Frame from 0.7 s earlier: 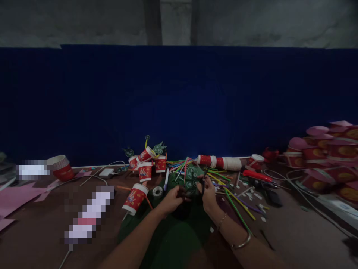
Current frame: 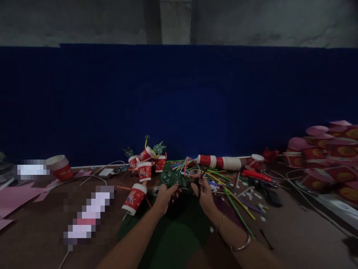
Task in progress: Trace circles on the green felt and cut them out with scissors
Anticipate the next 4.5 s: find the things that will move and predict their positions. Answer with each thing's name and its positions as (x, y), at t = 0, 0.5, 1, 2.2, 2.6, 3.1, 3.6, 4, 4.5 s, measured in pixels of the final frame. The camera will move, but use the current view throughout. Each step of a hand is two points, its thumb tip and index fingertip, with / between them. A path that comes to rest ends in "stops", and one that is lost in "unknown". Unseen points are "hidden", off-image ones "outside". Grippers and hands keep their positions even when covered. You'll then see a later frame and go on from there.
black-handled scissors: (199, 184) (187, 193) stops
green felt piece with white drawings: (174, 179) (167, 176) stops
left hand: (180, 184)/(178, 189) (174, 178)/(171, 184) (176, 180)/(175, 186) (176, 180)/(175, 184) (176, 180)/(174, 184) (175, 179)/(172, 182) (179, 183)/(178, 194) stops
right hand: (191, 183)/(193, 179) (179, 197)/(180, 198) (181, 195)/(181, 197) (181, 195)/(184, 198) stops

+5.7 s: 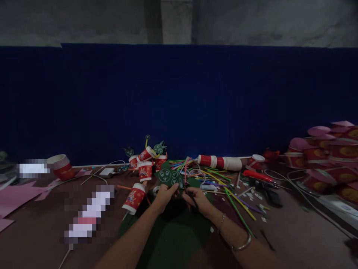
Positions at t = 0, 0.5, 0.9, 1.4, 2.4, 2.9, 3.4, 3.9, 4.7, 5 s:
green felt piece with white drawings: (169, 177) (169, 177) (169, 176) (175, 171) (185, 177) (186, 177) (187, 178) stops
left hand: (179, 183)/(178, 194) (179, 183)/(178, 193) (180, 184)/(178, 194) (176, 182)/(173, 186) (178, 183)/(176, 185) (178, 184)/(177, 186) (177, 182)/(174, 186) stops

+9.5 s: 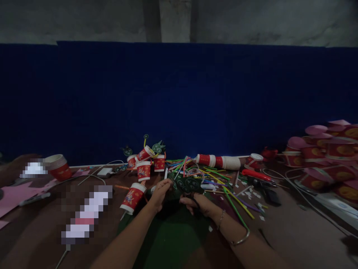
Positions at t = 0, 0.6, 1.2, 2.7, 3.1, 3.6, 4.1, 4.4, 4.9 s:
black-handled scissors: (186, 197) (186, 197) (190, 192) (203, 181) (202, 182) (189, 191) (184, 197) stops
green felt piece with white drawings: (186, 185) (187, 183) (182, 186) (191, 190) (187, 178) (174, 176) (173, 175) (175, 177) (175, 177)
left hand: (174, 183)/(171, 188) (173, 185)/(169, 188) (177, 189)/(173, 196) (185, 203)/(192, 185) (185, 191)/(183, 191) (166, 178)/(168, 182) (163, 178)/(165, 183) (167, 179)/(168, 186) (168, 179)/(170, 183)
right hand: (180, 201)/(181, 204) (179, 202)/(182, 206) (184, 192)/(184, 196) (195, 178)/(197, 175) (193, 181)/(197, 178) (181, 194)/(182, 191) (177, 203)/(176, 202) (177, 199)/(177, 199) (178, 198)/(178, 200)

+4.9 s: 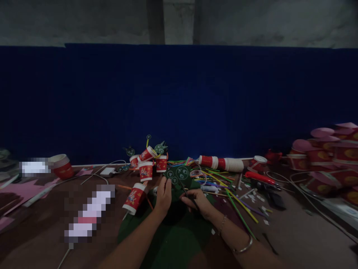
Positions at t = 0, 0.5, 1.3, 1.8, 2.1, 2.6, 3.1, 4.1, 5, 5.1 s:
black-handled scissors: (187, 196) (187, 195) (190, 195) (191, 191) (194, 189) (193, 189) (186, 198) (186, 197) (194, 189) (194, 189)
green felt piece with white drawings: (178, 178) (178, 179) (181, 182) (179, 182) (183, 184) (184, 182) (174, 178) (178, 180) (185, 186) (186, 187)
left hand: (171, 179)/(172, 184) (169, 179)/(171, 184) (176, 181)/(174, 189) (177, 181)/(176, 189) (180, 184)/(179, 186) (180, 184)/(180, 188) (169, 178)/(169, 183) (173, 181)/(172, 184) (185, 191)/(183, 190) (186, 192)/(184, 191)
right hand: (180, 199)/(180, 201) (180, 199)/(180, 202) (180, 197)/(185, 203) (183, 191)/(186, 197) (187, 187)/(190, 192) (186, 189)/(187, 192) (179, 203)/(180, 204) (179, 202)/(182, 205) (187, 188)/(188, 189) (187, 187)/(190, 190)

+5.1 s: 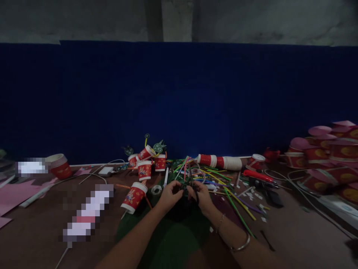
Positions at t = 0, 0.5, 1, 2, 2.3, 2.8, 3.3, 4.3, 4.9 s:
black-handled scissors: (192, 188) (186, 193) stops
green felt piece with white drawings: (184, 185) (176, 184) (177, 183) (179, 184) stops
left hand: (185, 191)/(183, 190) (175, 180)/(173, 184) (174, 179)/(172, 183) (179, 183)/(176, 188) stops
right hand: (186, 186)/(188, 189) (179, 196)/(181, 195) (178, 197)/(181, 198) (179, 195)/(182, 196) (180, 194)/(183, 197) (180, 194)/(184, 197) (180, 195)/(184, 198) stops

